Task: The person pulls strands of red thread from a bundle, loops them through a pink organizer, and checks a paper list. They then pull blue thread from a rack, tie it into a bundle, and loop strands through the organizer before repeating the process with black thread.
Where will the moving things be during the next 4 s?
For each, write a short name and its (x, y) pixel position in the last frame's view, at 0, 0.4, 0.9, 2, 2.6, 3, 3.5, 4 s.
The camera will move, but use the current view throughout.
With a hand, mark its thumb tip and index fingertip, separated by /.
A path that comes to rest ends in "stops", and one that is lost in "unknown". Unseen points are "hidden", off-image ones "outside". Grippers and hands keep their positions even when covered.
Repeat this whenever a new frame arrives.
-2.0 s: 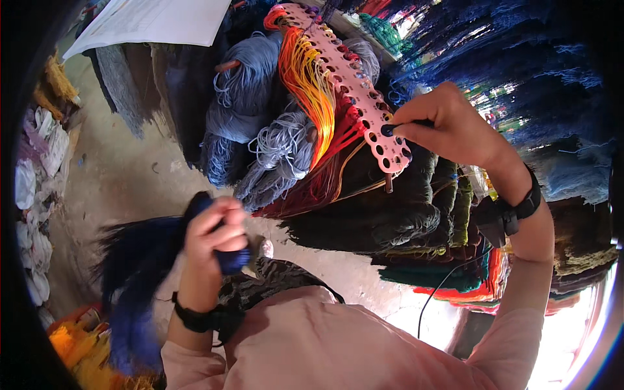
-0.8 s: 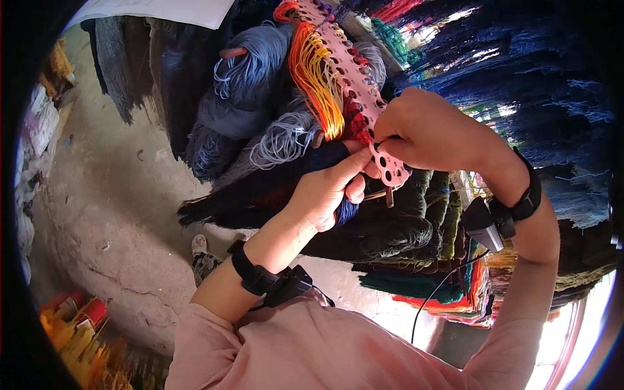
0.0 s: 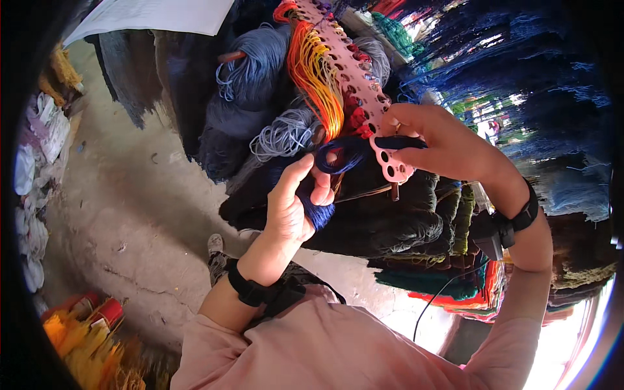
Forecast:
pink thread organizer: (353, 83) (353, 79) (357, 92) (436, 102) (360, 103) (370, 107) (370, 85) (386, 82)
navy blue thread bundle: (278, 185) (277, 187) (323, 174) (339, 162) (351, 184) (335, 179) (283, 185) (272, 204)
navy blue thread strands: (356, 148) (353, 153) (360, 163) (413, 187) (361, 205) (359, 209) (334, 185) (353, 176)
left hand: (311, 158)/(327, 157) (316, 170)/(330, 171) (353, 185)/(388, 155) (399, 184)/(397, 192) (366, 171)/(374, 169) (366, 187)/(366, 176) (331, 175)/(336, 161) (351, 179)/(350, 165)
right hand: (401, 157)/(389, 135) (398, 157)/(388, 133) (410, 173)/(403, 139) (474, 205)/(437, 155) (390, 140)/(393, 150) (392, 123)/(388, 128) (407, 107)/(396, 110) (427, 105)/(407, 103)

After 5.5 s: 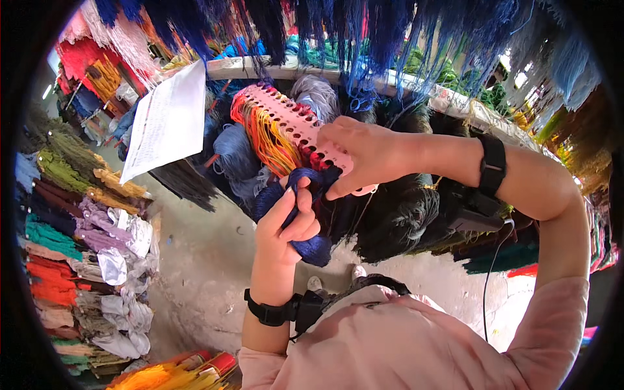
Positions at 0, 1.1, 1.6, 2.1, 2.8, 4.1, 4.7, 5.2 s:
pink thread organizer: (300, 127) (296, 130) (317, 116) (269, 174) stops
navy blue thread bundle: (288, 214) (248, 278) (209, 271) (175, 330) (214, 369) (232, 327) (226, 340) (242, 310)
navy blue thread strands: (320, 180) (275, 212) (272, 208) hidden hidden hidden hidden hidden
left hand: (286, 193)/(302, 174) (182, 261)/(191, 263) (161, 250)/(165, 245) (165, 326)/(173, 337) (187, 378)/(176, 333) (222, 323)/(235, 336) (226, 324)/(234, 341) (235, 306)/(240, 305)
right hand: (337, 194)/(327, 149) (359, 198)/(335, 144) (378, 182)/(353, 132) (306, 293)/(242, 236) outside (238, 351)/(237, 348) (236, 351)/(236, 341) (237, 318)/(236, 303)

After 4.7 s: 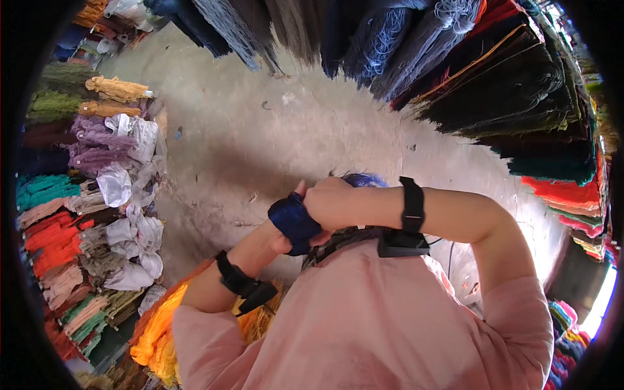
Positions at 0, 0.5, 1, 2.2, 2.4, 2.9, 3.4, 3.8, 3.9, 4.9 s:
navy blue thread bundle: (297, 220) (327, 170) (291, 142) (176, 72) (98, 11) hidden hidden hidden hidden hidden
left hand: (313, 189)/(332, 211) (336, 156)/(344, 154) (306, 153)/(313, 158) unknown
right hand: (326, 230)/(324, 215) (345, 171)/(342, 150) (307, 163)/(314, 133) (198, 167)/(158, 93) (39, 122)/(92, 109) unknown

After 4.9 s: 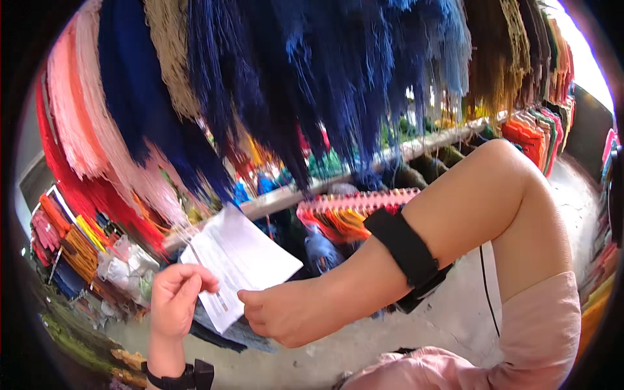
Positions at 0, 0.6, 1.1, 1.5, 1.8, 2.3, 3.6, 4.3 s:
pink thread organizer: (361, 202) (361, 202) (361, 202) (361, 202) (362, 205) (324, 316) (151, 302) (214, 221)
white paper list: (237, 263) (237, 263) (237, 263) (237, 263) (237, 268) (175, 348) (139, 311) (191, 221)
left hand: (197, 276)/(210, 276) (420, 303)/(421, 286) (432, 300)/(434, 295) (189, 286)/(190, 286) (207, 294)/(220, 294) outside/(184, 389) (141, 317)/(146, 317) (171, 230)/(174, 230)
right hand: (297, 326)/(282, 321) (371, 370)/(365, 364) (387, 387)/(389, 378) (379, 230)/(371, 224) (392, 204)/(383, 190) (366, 310)/(375, 303) (150, 303)/(153, 306) (207, 226)/(207, 228)

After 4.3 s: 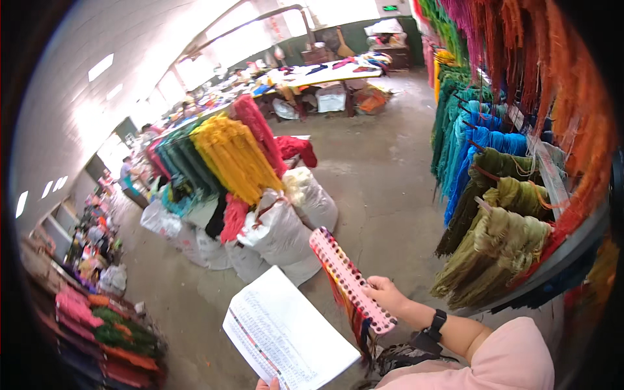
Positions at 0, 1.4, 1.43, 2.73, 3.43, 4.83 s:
pink thread organizer: (351, 280) (395, 90) (396, 90) (389, 33) (370, 39) hidden
navy blue thread strands: hidden hidden hidden (388, 42) (374, 45) hidden
white paper list: (285, 331) (364, 105) (364, 104) (361, 60) (364, 59) hidden
left hand: (275, 379)/(275, 374) (349, 107)/(350, 108) (349, 106)/(350, 106) (360, 60)/(359, 60) (366, 58)/(364, 59) (412, 25)/(412, 24)
right hand: (360, 292)/(364, 296) (403, 101)/(406, 101) (403, 99)/(406, 100) (387, 30)/(388, 31) (367, 47)/(367, 48) (418, 12)/(419, 11)

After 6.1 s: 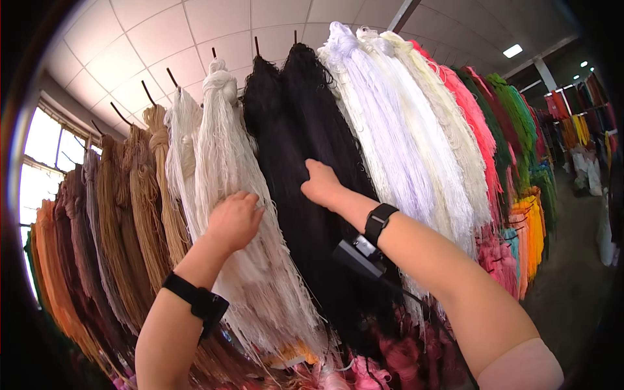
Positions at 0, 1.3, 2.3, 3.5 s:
black thread bundle: (288, 166) (367, 151) (220, 194) (241, 193)
left hand: (259, 210)/(253, 203) (250, 194)/(252, 189) (211, 161)/(216, 165) (215, 159)/(231, 167)
right hand: (303, 185)/(306, 167) (355, 138)/(340, 127) (278, 230)/(270, 207) (308, 196)/(305, 184)

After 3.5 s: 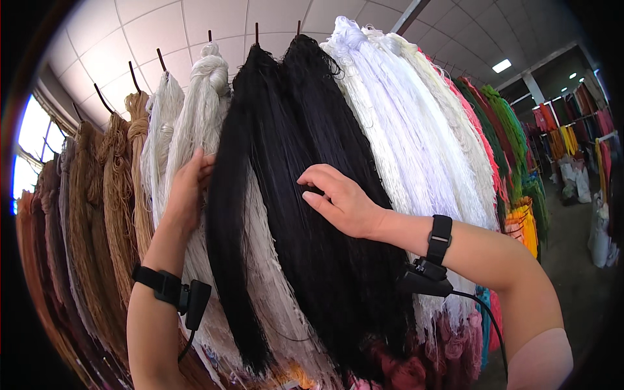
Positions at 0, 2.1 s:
right hand: (309, 198)/(305, 183) outside

